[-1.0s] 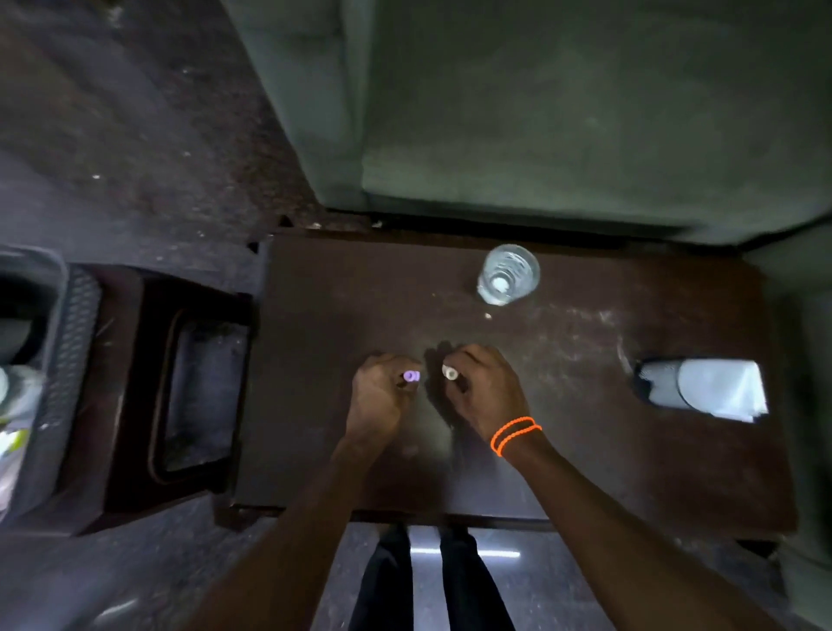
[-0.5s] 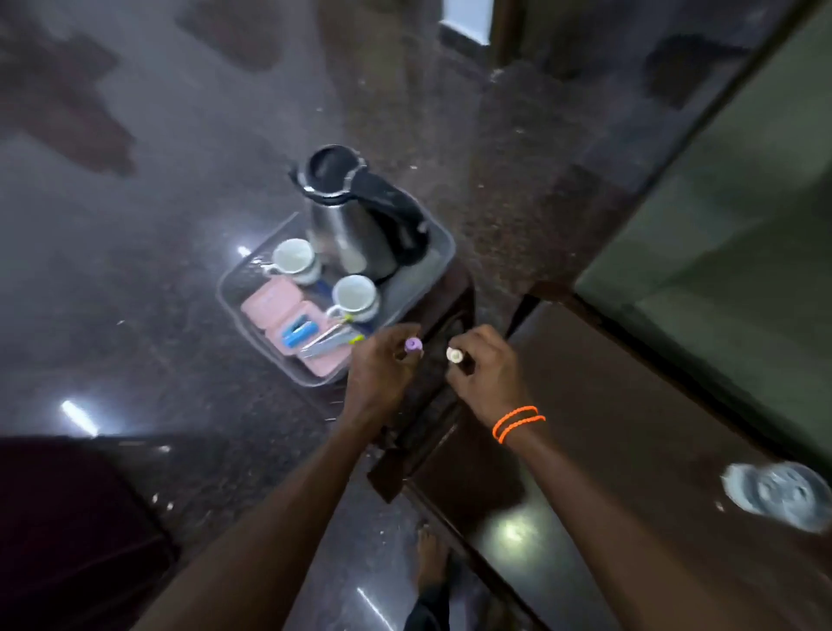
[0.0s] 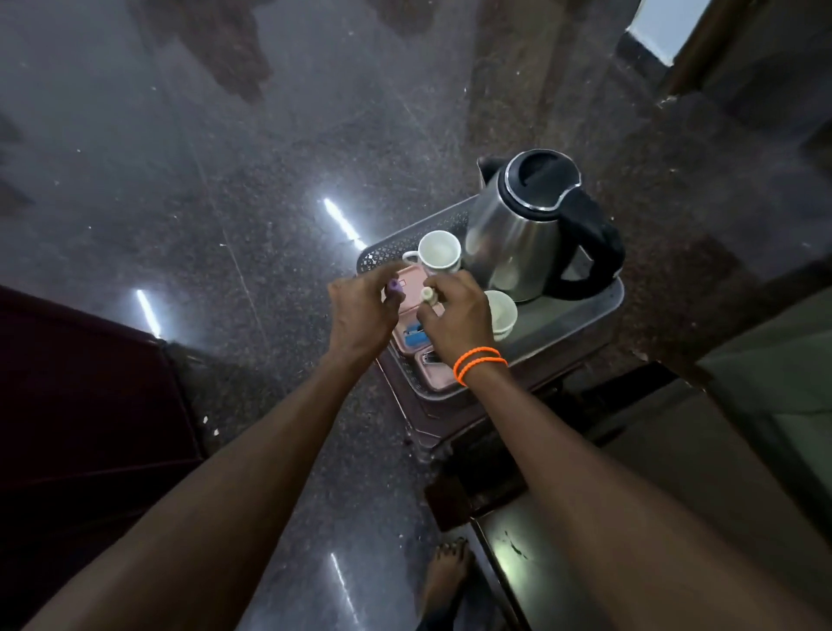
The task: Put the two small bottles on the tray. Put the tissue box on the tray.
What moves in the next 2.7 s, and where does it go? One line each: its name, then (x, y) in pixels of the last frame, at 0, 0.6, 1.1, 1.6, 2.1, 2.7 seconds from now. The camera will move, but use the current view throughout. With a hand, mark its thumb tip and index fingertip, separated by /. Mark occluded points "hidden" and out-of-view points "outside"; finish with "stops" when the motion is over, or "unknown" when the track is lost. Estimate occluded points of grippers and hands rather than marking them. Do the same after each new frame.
small bottle with purple cap: (394, 288) (405, 292) (484, 340) hidden hidden hidden
small bottle with cream cap: (429, 295) (430, 289) (505, 331) hidden hidden hidden
left hand: (396, 288)/(404, 271) (408, 296)/(413, 260) (698, 487)/(724, 457) outside outside outside
right hand: (428, 309)/(426, 292) (438, 293)/(442, 281) (704, 554)/(705, 542) outside outside outside

